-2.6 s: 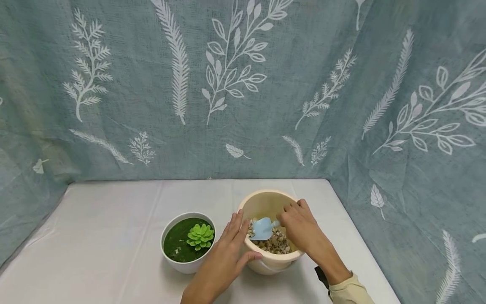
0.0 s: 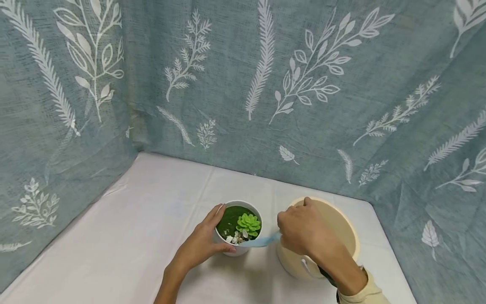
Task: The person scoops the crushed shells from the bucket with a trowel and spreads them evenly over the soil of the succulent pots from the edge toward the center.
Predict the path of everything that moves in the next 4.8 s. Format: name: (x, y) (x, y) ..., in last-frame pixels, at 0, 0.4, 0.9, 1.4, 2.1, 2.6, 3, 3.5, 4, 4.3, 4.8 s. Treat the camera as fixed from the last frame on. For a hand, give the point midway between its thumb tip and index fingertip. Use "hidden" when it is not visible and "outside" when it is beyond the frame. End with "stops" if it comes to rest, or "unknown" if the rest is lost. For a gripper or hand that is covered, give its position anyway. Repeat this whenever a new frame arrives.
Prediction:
light blue plastic trowel: (266, 241) (303, 227) (351, 229) (330, 240) (328, 235) (339, 232) (346, 232) (289, 226) (253, 220) (248, 214) (260, 206)
left hand: (223, 223) (224, 223) (293, 227) (303, 235) (302, 235) (301, 234) (295, 229) (217, 219) (219, 223) stops
right hand: (278, 232) (308, 224) (353, 224) (324, 224) (328, 228) (339, 226) (347, 226) (291, 218) (255, 213) (254, 207) (267, 200)

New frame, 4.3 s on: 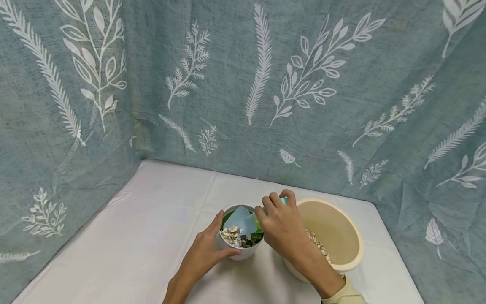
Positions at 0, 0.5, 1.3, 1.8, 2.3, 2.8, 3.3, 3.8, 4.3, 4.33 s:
light blue plastic trowel: (251, 217) (262, 208) (346, 229) (335, 234) (325, 239) (330, 233) (348, 231) (337, 223) (279, 216) (277, 216)
left hand: (223, 226) (223, 226) (280, 216) (302, 238) (304, 235) (302, 235) (303, 235) (287, 229) (228, 221) (228, 222)
right hand: (256, 209) (268, 203) (351, 225) (322, 220) (324, 231) (329, 227) (348, 225) (339, 217) (280, 208) (278, 209)

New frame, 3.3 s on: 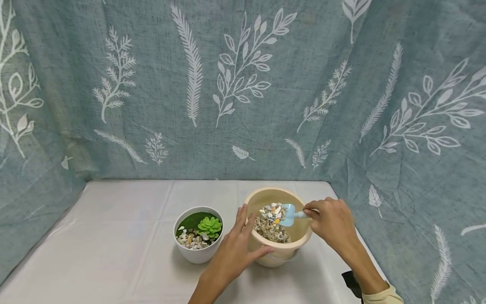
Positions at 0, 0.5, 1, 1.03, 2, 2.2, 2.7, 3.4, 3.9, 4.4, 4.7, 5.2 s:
light blue plastic trowel: (294, 215) (282, 209) (227, 212) (225, 212) (203, 207) (207, 205) (237, 201) (287, 216) (278, 225) (278, 219) (285, 217) (281, 208)
left hand: (254, 226) (238, 224) (179, 227) (179, 228) (177, 231) (177, 231) (177, 231) (250, 228) (254, 228) (253, 226) (253, 224) (246, 223)
right hand: (293, 209) (283, 203) (228, 205) (226, 205) (206, 205) (211, 202) (240, 201) (286, 208) (277, 217) (275, 213) (284, 209) (282, 201)

